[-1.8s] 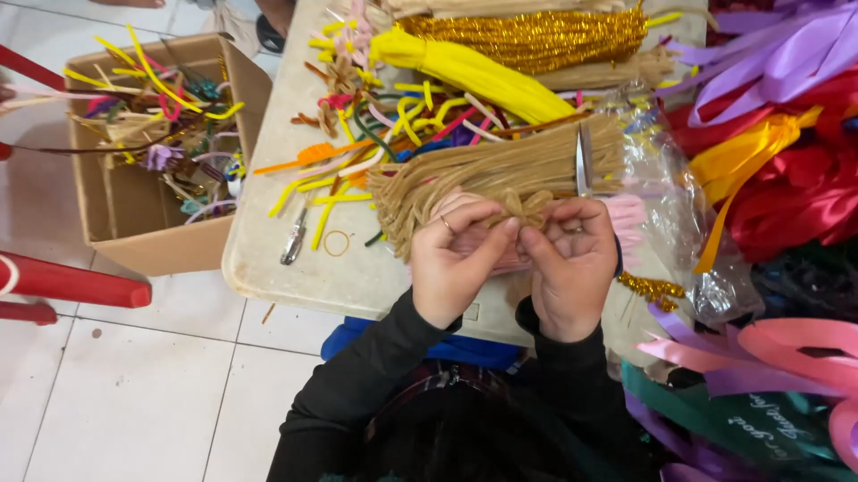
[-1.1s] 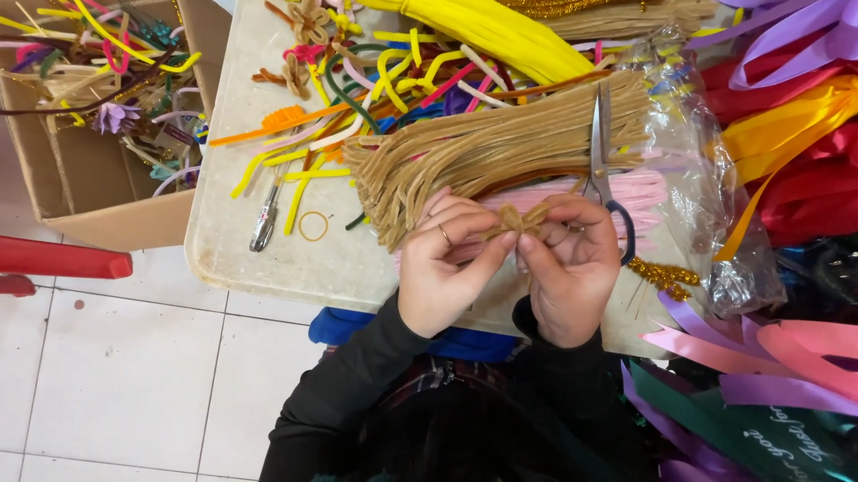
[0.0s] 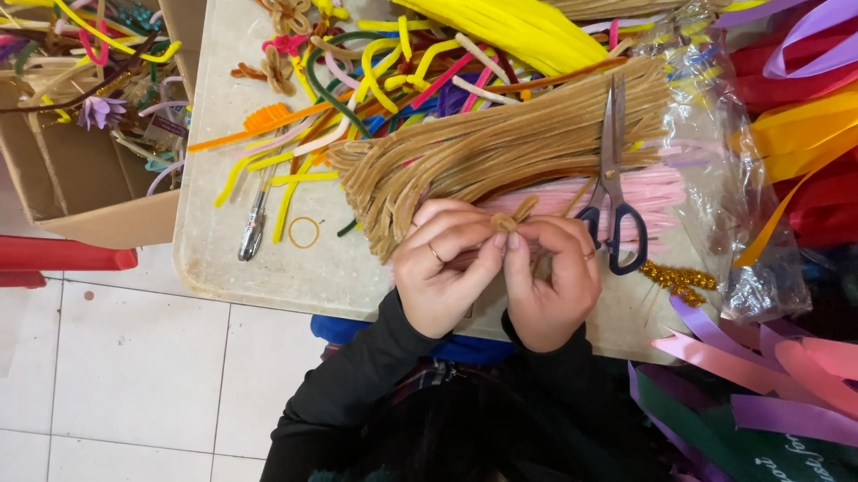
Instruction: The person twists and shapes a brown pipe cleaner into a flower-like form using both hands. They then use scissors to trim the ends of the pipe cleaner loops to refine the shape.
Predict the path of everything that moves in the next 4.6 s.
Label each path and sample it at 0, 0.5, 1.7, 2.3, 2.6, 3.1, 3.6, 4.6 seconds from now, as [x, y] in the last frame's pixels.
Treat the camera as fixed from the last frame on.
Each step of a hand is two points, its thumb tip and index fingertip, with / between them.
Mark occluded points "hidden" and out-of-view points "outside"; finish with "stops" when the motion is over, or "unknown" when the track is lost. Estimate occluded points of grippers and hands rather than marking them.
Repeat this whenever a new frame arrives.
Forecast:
tan pipe cleaner flower: [508, 221] [508, 222] [502, 260] [515, 297] [519, 309] [522, 290] [533, 296] [498, 315]
left hand: [508, 231]/[504, 231] [509, 233]/[503, 238] [499, 270]/[493, 261] [501, 310]/[517, 294] [512, 318]/[527, 311] [504, 283]/[503, 288] [515, 339]/[528, 307] [494, 319]/[491, 317]
right hand: [516, 226]/[517, 229] [515, 224]/[523, 224] [627, 319]/[520, 277] [522, 295]/[525, 290] [529, 303]/[534, 299] [569, 274]/[532, 288] [539, 325]/[528, 309] [512, 327]/[520, 318]

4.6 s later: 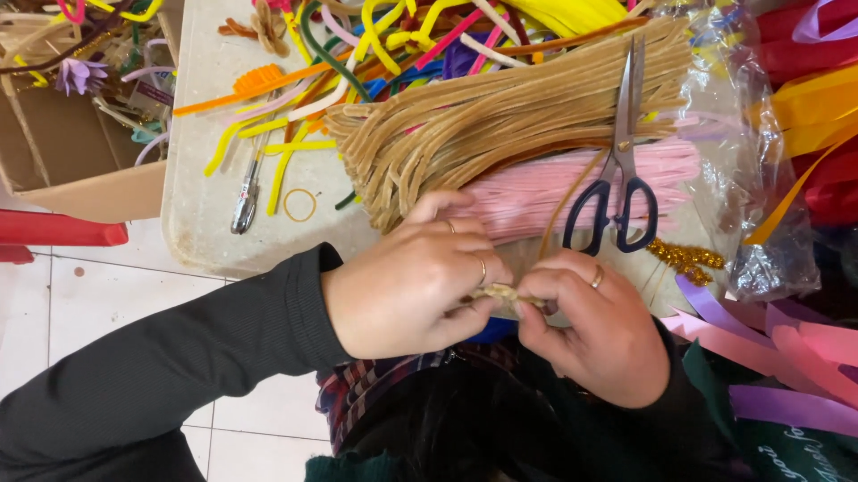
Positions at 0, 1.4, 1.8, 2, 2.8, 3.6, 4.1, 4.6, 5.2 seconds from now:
tan pipe cleaner flower: [503, 292] [524, 284] [525, 260] [530, 263] [526, 258] [529, 262] [524, 263] [519, 291] [520, 255]
left hand: [499, 296]/[495, 294] [519, 294]/[522, 284] [520, 268]/[516, 260] [524, 273]/[520, 265] [519, 267]/[513, 253] [501, 303]/[526, 282] [512, 289]/[517, 270] [513, 302]/[515, 289] [520, 266]/[518, 264]
right hand: [517, 305]/[525, 295] [555, 280]/[546, 274] [541, 261]/[545, 255] [547, 258]/[543, 250] [545, 252]/[542, 253] [539, 279]/[535, 276] [535, 272]/[527, 267] [546, 288]/[539, 282] [540, 249]/[544, 246]

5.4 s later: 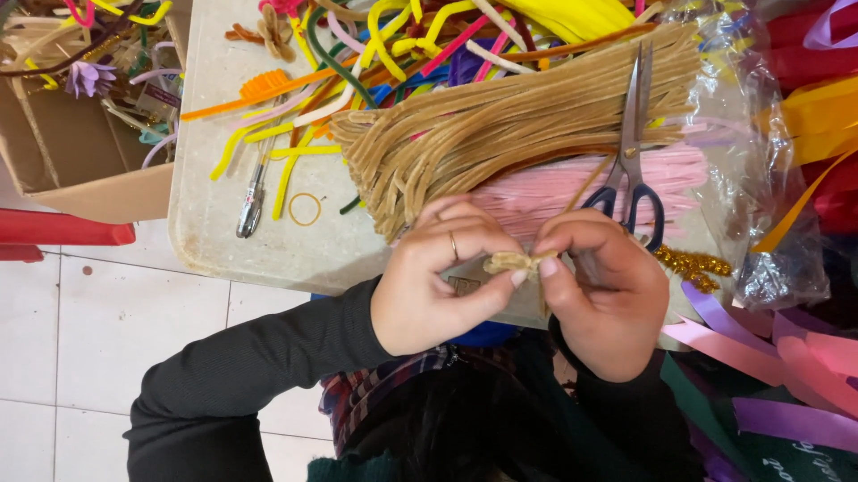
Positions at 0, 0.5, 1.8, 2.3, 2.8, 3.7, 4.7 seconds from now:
tan pipe cleaner flower: [523, 264] [526, 258] [531, 233] [534, 227] [555, 214] [555, 232] [549, 242]
left hand: [525, 273]/[520, 258] [520, 269]/[519, 253] [525, 243]/[523, 221] [529, 237]/[516, 228] [535, 243]/[533, 211] [524, 248]/[518, 247] [517, 249]/[503, 249]
right hand: [544, 254]/[542, 253] [551, 252]/[543, 238] [547, 243]/[552, 233] [558, 230]/[555, 217] [553, 223]/[566, 218] [546, 237]/[541, 251] [537, 250]/[545, 250]

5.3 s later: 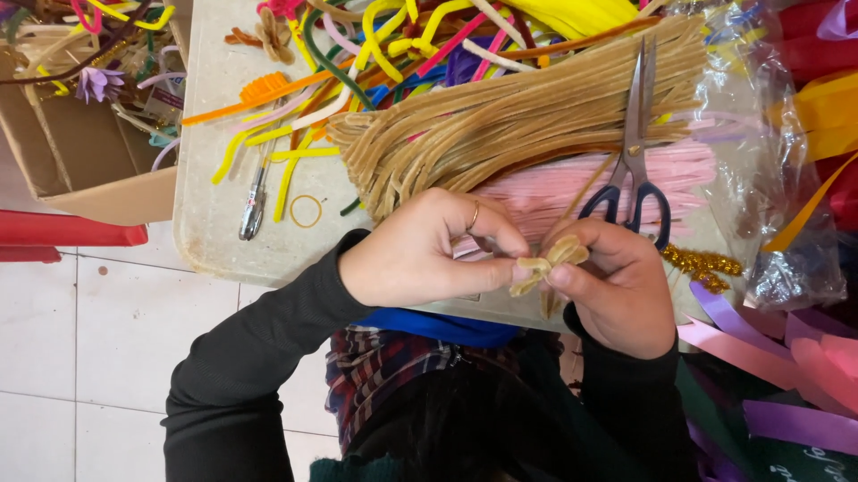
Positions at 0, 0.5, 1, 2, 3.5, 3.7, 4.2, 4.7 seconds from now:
tan pipe cleaner flower: [548, 264] [547, 276] [547, 278] [550, 261] [542, 286] [540, 288] [554, 294] [543, 295]
left hand: [529, 275]/[533, 267] [520, 287]/[520, 287] [515, 297]/[512, 287] [504, 252]/[517, 226] [536, 298]/[550, 272] [540, 301]/[573, 275] [547, 308]/[597, 269] [535, 302]/[566, 296]
right hand: [552, 269]/[550, 268] [551, 279]/[547, 282] [550, 286]/[542, 284] [556, 261]/[539, 266] [563, 266]/[557, 271] [553, 262]/[554, 271] [569, 252]/[546, 260] [555, 282]/[545, 262]

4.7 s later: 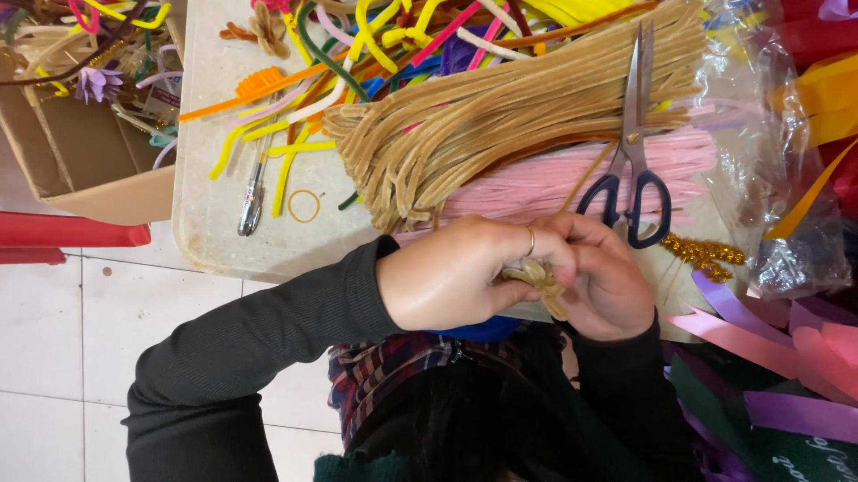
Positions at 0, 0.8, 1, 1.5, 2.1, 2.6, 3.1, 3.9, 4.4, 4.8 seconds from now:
tan pipe cleaner flower: [542, 285] [536, 309] [533, 310] [541, 329] [518, 311] [515, 317] [507, 327] [497, 307] [492, 304] [481, 334]
left hand: [533, 293]/[564, 285] [531, 319]/[553, 316] [526, 324]/[549, 320] [538, 332]/[548, 329] [521, 331]/[537, 322] [514, 343]/[533, 330] [510, 352]/[527, 342] [488, 316]/[510, 301] [488, 309]/[508, 297] [475, 344]/[497, 342]
right hand: [554, 273]/[544, 253] [543, 266]/[538, 270] [542, 266]/[538, 272] [557, 274]/[554, 286] [550, 319]/[582, 278] [529, 331]/[534, 309] [532, 318]/[528, 318] [509, 315]/[520, 297] [500, 289]/[508, 279] [493, 320]/[491, 331]

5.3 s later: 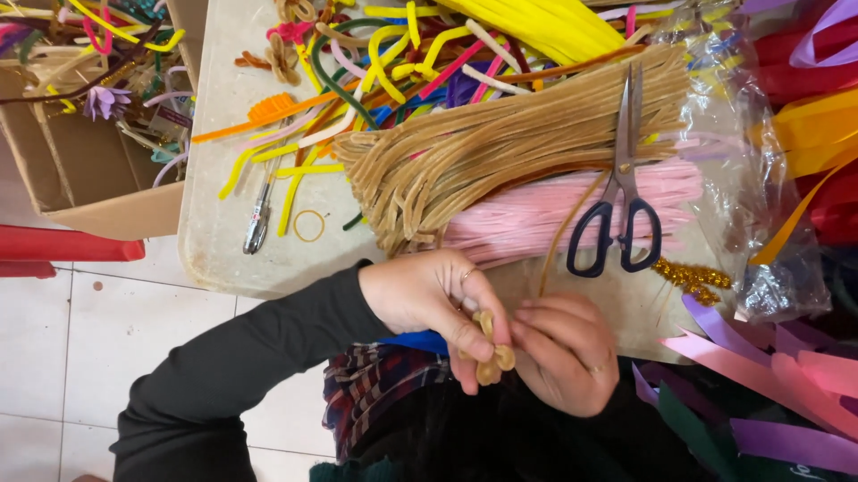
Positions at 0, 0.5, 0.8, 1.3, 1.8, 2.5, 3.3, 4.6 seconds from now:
tan pipe cleaner flower: [492, 351] [487, 369] [489, 376] [494, 335] [487, 353] [569, 291] [557, 305] [543, 299]
left hand: [483, 358]/[508, 356] [480, 376]/[498, 374] [481, 383]/[501, 378] [492, 342]/[510, 336] [484, 370]/[505, 371] [533, 279]/[558, 249] [533, 290]/[557, 285] [527, 289]/[541, 279]
right hand: [494, 346]/[515, 323] [509, 350]/[518, 352] [507, 373]/[513, 374] [513, 328]/[510, 324] [500, 344]/[490, 342] [575, 294]/[566, 286] [603, 321]/[577, 287] [559, 273]/[554, 269]

